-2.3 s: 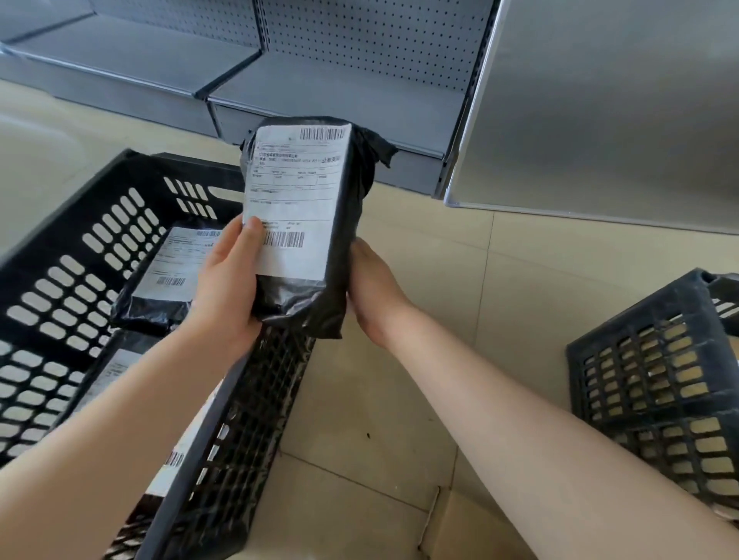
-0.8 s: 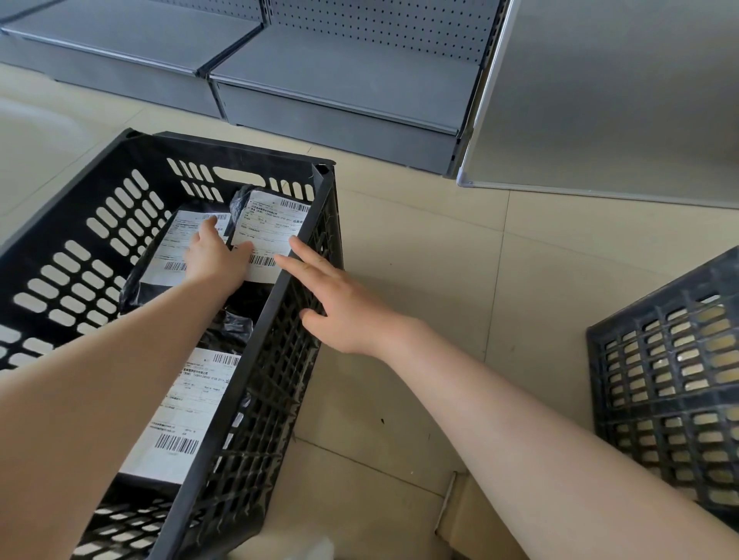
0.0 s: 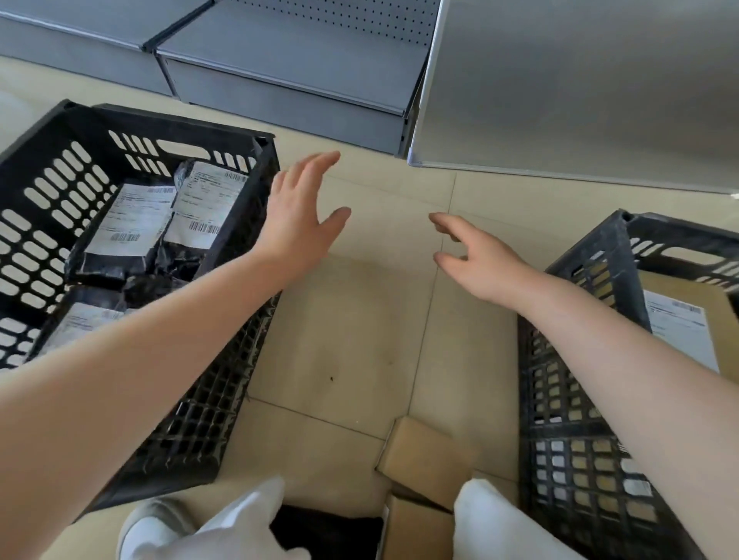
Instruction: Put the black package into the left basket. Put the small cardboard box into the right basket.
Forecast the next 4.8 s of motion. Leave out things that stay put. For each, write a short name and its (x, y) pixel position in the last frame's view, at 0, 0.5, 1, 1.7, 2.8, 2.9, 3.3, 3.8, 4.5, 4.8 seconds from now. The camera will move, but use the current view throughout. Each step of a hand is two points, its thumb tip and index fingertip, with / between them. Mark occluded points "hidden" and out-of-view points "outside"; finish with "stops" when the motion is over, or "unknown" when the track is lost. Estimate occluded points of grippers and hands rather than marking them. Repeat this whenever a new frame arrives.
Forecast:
small cardboard box with full-face label: (427, 461) (427, 461) (425, 462) (408, 428) (409, 359) (415, 355) (430, 332) (518, 298) outside outside
left hand: (342, 207)/(332, 152) (399, 339)/(390, 312) (393, 422)/(385, 411) (391, 389)/(375, 392) (390, 348)/(378, 318) (395, 353)/(377, 320) (431, 351)/(380, 307) (498, 345)/(468, 325) (651, 426)/(695, 378) (653, 426)/(676, 396)
right hand: (436, 254)/(430, 212) (459, 395)/(462, 370) (464, 437)/(458, 458) (440, 412)/(448, 409) (446, 383)/(440, 365) (458, 367)/(454, 354) (454, 352)/(448, 355) (561, 298)/(545, 284) outside outside

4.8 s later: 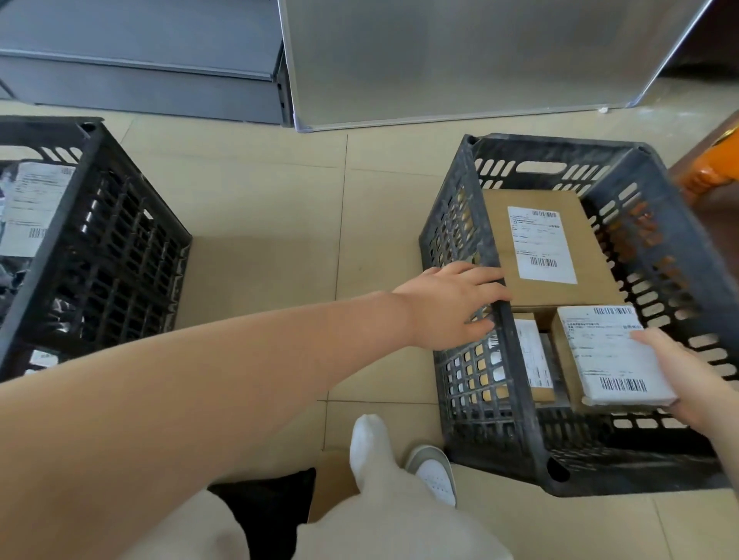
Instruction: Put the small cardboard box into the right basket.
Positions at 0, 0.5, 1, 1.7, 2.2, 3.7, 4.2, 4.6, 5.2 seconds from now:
small cardboard box with full-face label: (610, 357) (577, 359) (573, 357) (562, 350) stops
small cardboard box with wraparound label: (334, 481) (334, 481) (334, 481) (334, 481) (334, 481) (314, 425) (314, 368) (279, 332) (262, 346)
square black plastic package with label: (268, 512) (268, 512) (268, 512) (268, 512) (268, 512) (250, 404) (248, 394) (250, 405) (250, 405)
left hand: (491, 317)/(512, 289) (475, 327)/(509, 292) (472, 324)/(509, 290) (375, 309)/(396, 267) (267, 354)/(281, 325) (237, 362)/(238, 361) (262, 346)/(261, 326) (257, 315)/(289, 334) (256, 342)/(265, 318)
right hand: (632, 336)/(619, 342) (596, 341)/(588, 343) (609, 335)/(599, 335) (535, 218)/(550, 198) (361, 269)/(367, 242) (324, 382)/(345, 379) (343, 331)/(344, 345) (319, 333)/(332, 306) (326, 327)/(323, 331)

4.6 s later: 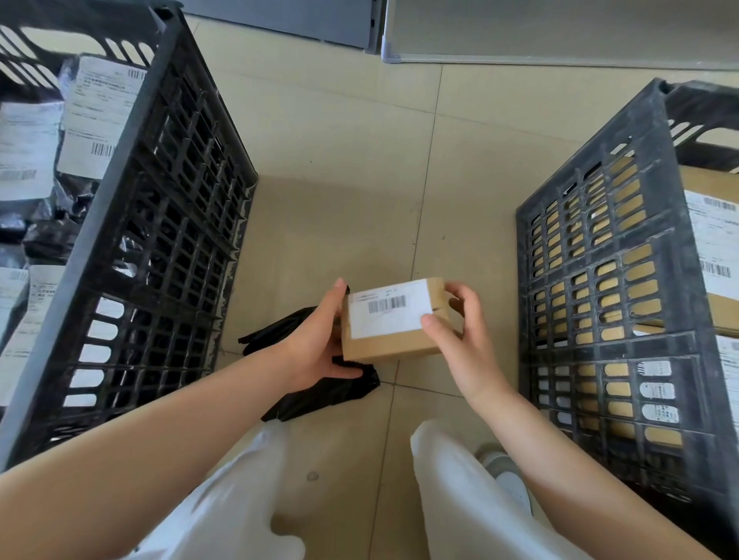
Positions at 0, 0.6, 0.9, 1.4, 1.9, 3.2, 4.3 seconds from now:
small cardboard box with wraparound label: (394, 320) (368, 333) (382, 332) (523, 278) outside outside outside
left hand: (342, 283)/(372, 309) (341, 317)/(349, 288) (355, 311)/(371, 274) (479, 206)/(470, 194) (738, 339)/outside (682, 449)/(675, 396) (678, 442)/(674, 392)
right hand: (424, 321)/(435, 287) (422, 310)/(413, 312) (412, 312)/(397, 319) (547, 262)/(517, 270) outside outside outside

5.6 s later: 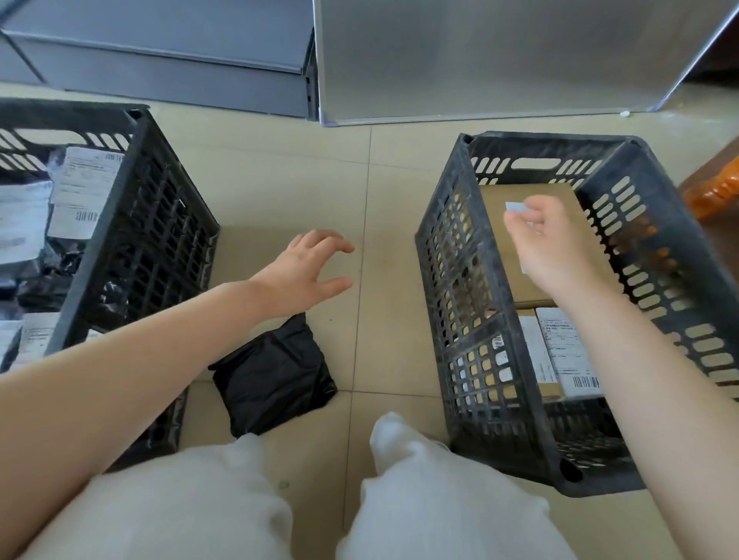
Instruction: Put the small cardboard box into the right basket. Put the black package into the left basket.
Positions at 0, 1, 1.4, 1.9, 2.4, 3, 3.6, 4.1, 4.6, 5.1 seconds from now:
square black plastic package with label: (275, 375) (277, 371) (279, 369) (299, 341) (318, 334) (326, 311) (314, 312) (269, 275) (121, 214) outside
left hand: (349, 278)/(352, 248) (254, 343)/(255, 339) (257, 341)/(252, 346) (264, 329)/(266, 334) (276, 324)/(284, 326) (315, 301)/(309, 291) (307, 330)/(305, 310) (256, 287)/(254, 269) (112, 227)/(119, 210) outside
right hand: (511, 206)/(524, 195) (360, 323)/(366, 312) (361, 329)/(367, 322) (358, 327)/(368, 329) (357, 328)/(358, 330) (342, 300)/(347, 312) (349, 312)/(335, 305) (347, 283)/(338, 276) (223, 223)/(219, 224) (78, 238)/(90, 222)

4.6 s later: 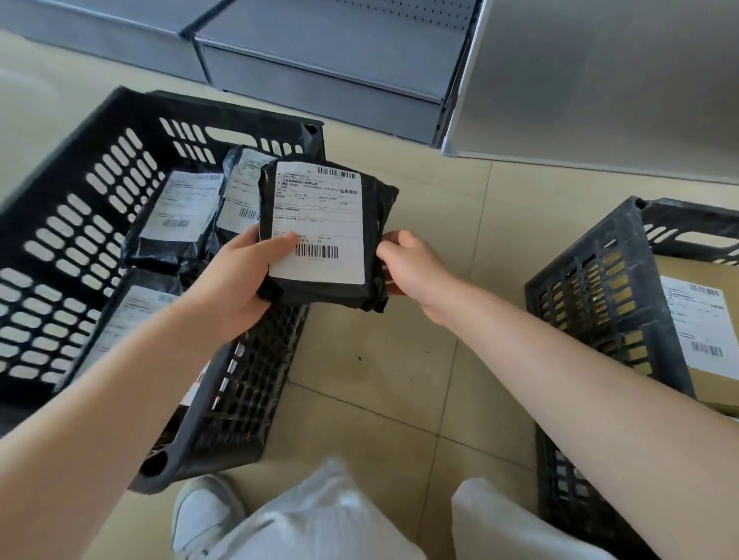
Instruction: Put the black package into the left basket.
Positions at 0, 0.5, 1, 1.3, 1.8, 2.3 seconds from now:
square black plastic package with label: (324, 236) (195, 227) (135, 226) (154, 211) (183, 198) (189, 192)
left hand: (294, 239)/(300, 224) (156, 244)/(164, 232) (98, 236)/(100, 225) (120, 206)/(114, 199) (181, 198)/(162, 192) (215, 209)/(175, 187)
right hand: (379, 249)/(372, 248) (261, 242)/(266, 227) (249, 264)/(266, 228) (247, 268)/(265, 232) (246, 268)/(266, 223) (246, 268)/(263, 230)

